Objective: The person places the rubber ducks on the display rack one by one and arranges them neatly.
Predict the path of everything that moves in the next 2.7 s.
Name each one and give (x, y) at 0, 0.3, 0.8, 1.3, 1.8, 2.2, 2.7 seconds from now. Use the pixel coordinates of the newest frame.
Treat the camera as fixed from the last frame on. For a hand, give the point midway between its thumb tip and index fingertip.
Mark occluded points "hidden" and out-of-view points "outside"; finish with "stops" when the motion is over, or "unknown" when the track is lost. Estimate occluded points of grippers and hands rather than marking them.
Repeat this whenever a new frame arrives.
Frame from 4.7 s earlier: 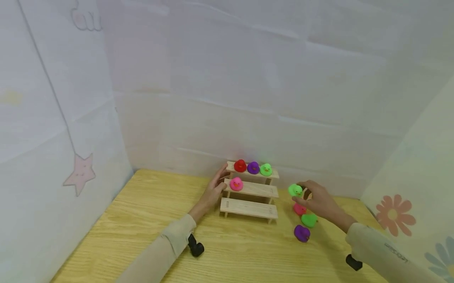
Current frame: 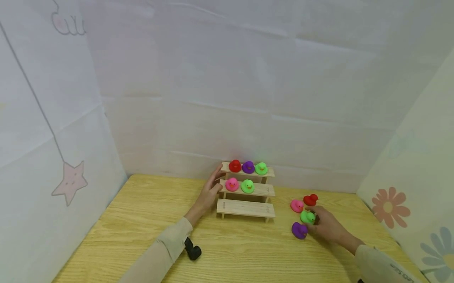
green rubber duck: (308, 217) (308, 218) (306, 217) (305, 213) (293, 204) (283, 194) (268, 189)
right hand: (300, 217) (300, 218) (299, 219) (297, 216) (284, 207) (274, 197) (260, 191)

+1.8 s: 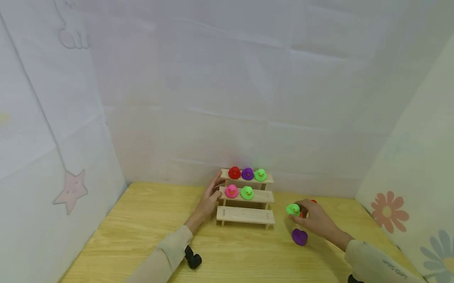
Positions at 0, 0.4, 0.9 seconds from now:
green rubber duck: (293, 209) (282, 199) (267, 195)
right hand: (284, 212) (273, 202) (259, 197)

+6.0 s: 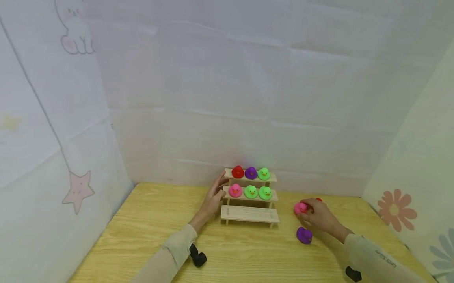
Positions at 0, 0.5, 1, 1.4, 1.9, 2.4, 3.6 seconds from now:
pink rubber duck: (300, 208) (293, 206) (282, 207) (270, 211) (245, 213) (235, 210) (234, 210)
right hand: (294, 210) (287, 208) (275, 210) (263, 213) (239, 215) (228, 212) (234, 213)

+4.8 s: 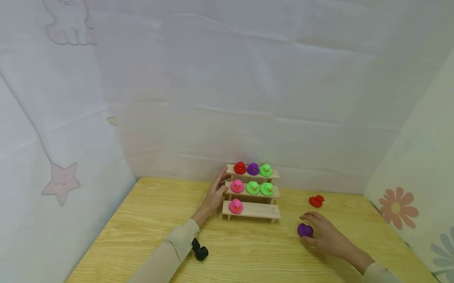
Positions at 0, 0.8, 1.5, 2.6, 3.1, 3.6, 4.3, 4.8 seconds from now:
purple rubber duck: (305, 230) (305, 231) (305, 231) (291, 219) (276, 212) (259, 210) (251, 207) (251, 207)
right hand: (294, 228) (299, 232) (298, 233) (284, 222) (269, 214) (252, 213) (245, 210) (245, 210)

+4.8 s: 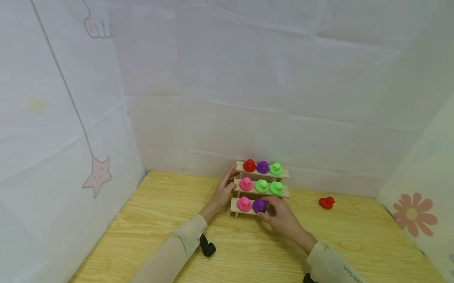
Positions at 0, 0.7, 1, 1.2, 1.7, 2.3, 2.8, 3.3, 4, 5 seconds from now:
red rubber duck: (326, 203) (326, 203) (326, 203) (326, 203) (326, 203) (326, 203) (326, 202) (320, 207) (317, 208) (309, 210)
right hand: (253, 208) (261, 210) (271, 211) (277, 210) (297, 205) (317, 199) (317, 203) (312, 207) (310, 210) (301, 210)

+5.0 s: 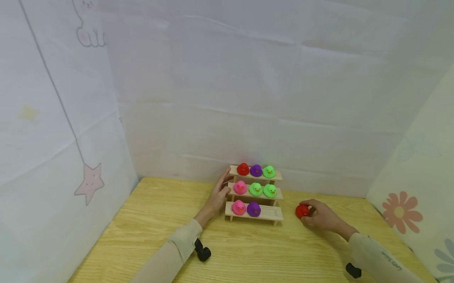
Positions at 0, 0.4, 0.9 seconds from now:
red rubber duck: (302, 211) (292, 208) (279, 211)
right hand: (295, 211) (285, 209) (274, 213)

